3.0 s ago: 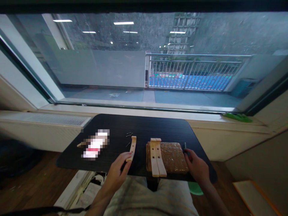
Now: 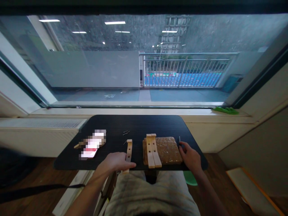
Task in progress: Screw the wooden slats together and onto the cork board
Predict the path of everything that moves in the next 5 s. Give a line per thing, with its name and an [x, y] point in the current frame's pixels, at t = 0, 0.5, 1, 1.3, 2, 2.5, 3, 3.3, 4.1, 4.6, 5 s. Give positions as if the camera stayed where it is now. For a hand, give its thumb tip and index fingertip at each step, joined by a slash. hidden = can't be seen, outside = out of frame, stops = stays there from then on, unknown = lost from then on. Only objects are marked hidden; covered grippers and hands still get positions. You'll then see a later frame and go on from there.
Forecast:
curved wooden slat: [129, 155] [129, 149] [132, 147] [135, 147] [138, 149] [140, 153] [146, 144] [146, 146] [147, 149] [150, 151] [159, 145]
left hand: [134, 164]/[126, 165] [125, 155]/[122, 158] [127, 154]/[125, 155] [129, 155]/[130, 151] [130, 158]/[131, 152] [132, 162]/[134, 155] [139, 152]/[141, 144] [139, 153]/[141, 145] [135, 159]/[141, 149] [148, 156]/[147, 149] [163, 158]/[164, 158]

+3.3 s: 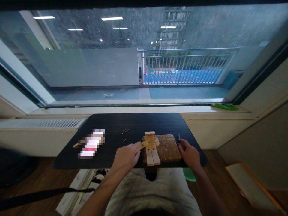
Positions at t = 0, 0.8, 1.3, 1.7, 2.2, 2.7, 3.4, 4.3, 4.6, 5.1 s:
curved wooden slat: [146, 144] [147, 147] [150, 149] [159, 143] [159, 144] [158, 144] [158, 146] [155, 147] [156, 147] [153, 147]
curved wooden slat: [148, 150] [148, 150] [148, 150] [148, 150] [148, 150] [148, 150] [148, 150] [144, 144] [144, 145] [142, 144]
curved wooden slat: [154, 149] [154, 149] [154, 149] [154, 149] [154, 149] [154, 149] [154, 149] [148, 145] stops
left hand: [138, 152]/[141, 143] [135, 157]/[141, 147] [148, 154]/[146, 147] [163, 155]/[163, 156] [168, 163]/[167, 158] [168, 163]/[166, 156] [169, 166]/[164, 156] [163, 166]/[157, 158] [163, 165]/[156, 159] [161, 166]/[154, 159]

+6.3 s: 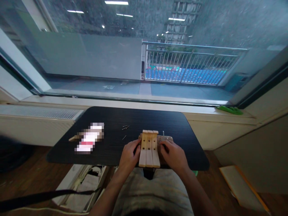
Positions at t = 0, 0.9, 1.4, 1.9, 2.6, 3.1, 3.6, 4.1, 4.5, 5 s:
curved wooden slat: [144, 148] [144, 148] [143, 148] [143, 148] [143, 148] [143, 148] [143, 148] [143, 148] [142, 154] [141, 158]
brown cork board: [159, 148] [159, 149] [159, 152] [160, 150] [160, 150] [160, 150] [160, 150] [160, 150] [159, 154] [159, 158]
black-handled screwdriver: [164, 138] [163, 135] [161, 134] [179, 142] [178, 143] [178, 143] [177, 143] [167, 139] [161, 141] [160, 143]
small metal screw: [124, 137] [124, 137] [124, 137] [123, 136] [122, 135] [122, 136] [121, 135] [139, 139] hidden hidden
left hand: [139, 146]/[141, 140] [139, 146]/[142, 141] [140, 145]/[142, 140] [125, 137]/[124, 135] [123, 134]/[123, 131] [121, 134]/[123, 132] [120, 133]/[120, 131] [136, 142]/[136, 142] [149, 144]/[150, 144] [151, 143]/[152, 144]
right hand: [162, 146]/[159, 146] [156, 140]/[158, 142] [154, 140]/[156, 141] [175, 144]/[174, 144] [174, 148]/[173, 146] [175, 147]/[173, 146] [175, 148]/[173, 145] [169, 147]/[163, 144] [161, 147]/[156, 143] [155, 150]/[154, 143]

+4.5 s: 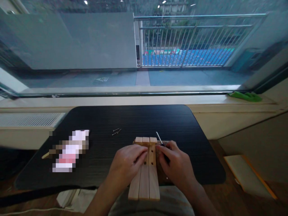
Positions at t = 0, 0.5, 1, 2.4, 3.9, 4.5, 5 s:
curved wooden slat: [136, 173] [135, 176] [135, 178] [136, 173] [137, 165] stops
black-handled screwdriver: [162, 144] [161, 147] [160, 148] [173, 138] [161, 136] stops
left hand: [146, 153]/[148, 152] [149, 150]/[151, 149] [151, 151]/[153, 150] [152, 148]/[154, 149] [151, 142]/[155, 135] [149, 139]/[153, 141] [151, 140]/[154, 142]
right hand: [162, 152]/[156, 147] [154, 156]/[154, 147] [154, 157]/[153, 147] [173, 136]/[172, 134] [155, 139]/[154, 137] stops

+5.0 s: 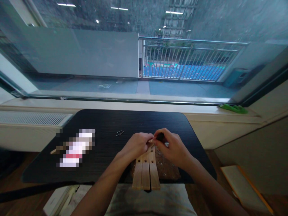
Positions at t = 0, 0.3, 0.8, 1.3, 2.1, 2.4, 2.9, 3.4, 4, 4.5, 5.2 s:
black-handled screwdriver: [159, 139] [160, 141] [158, 141] [157, 139] [155, 137] [154, 138] [155, 138] [155, 138] [155, 137] [154, 135] [154, 134]
left hand: [151, 142]/[153, 145] [151, 143]/[154, 145] [150, 143]/[153, 145] [150, 142]/[153, 143] [150, 141]/[152, 143] [150, 141]/[152, 141] [149, 140]/[153, 139] [149, 140]/[152, 140] [149, 141]/[152, 138] [153, 143]/[151, 142] [155, 141]/[151, 143]

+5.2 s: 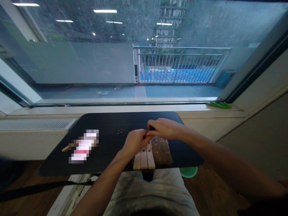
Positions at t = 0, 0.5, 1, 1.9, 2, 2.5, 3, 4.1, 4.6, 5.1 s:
curved wooden slat: [138, 155] [138, 155] [138, 153] [139, 149] [139, 149] [138, 149] [138, 149] [138, 153] stops
left hand: [152, 136]/[148, 138] [152, 136]/[148, 140] [152, 136]/[150, 134] [151, 133]/[148, 133] [151, 133]/[148, 133] [150, 134]/[150, 133] [150, 133]/[149, 134] [150, 134]/[151, 136] [152, 133]/[148, 134] [152, 133]/[149, 135]
right hand: [148, 134]/[149, 130] [153, 130]/[145, 129] [153, 129]/[151, 132] [151, 127]/[151, 131] [151, 127]/[152, 131] [151, 127]/[149, 129] [151, 126]/[150, 130] [154, 130]/[146, 121] stops

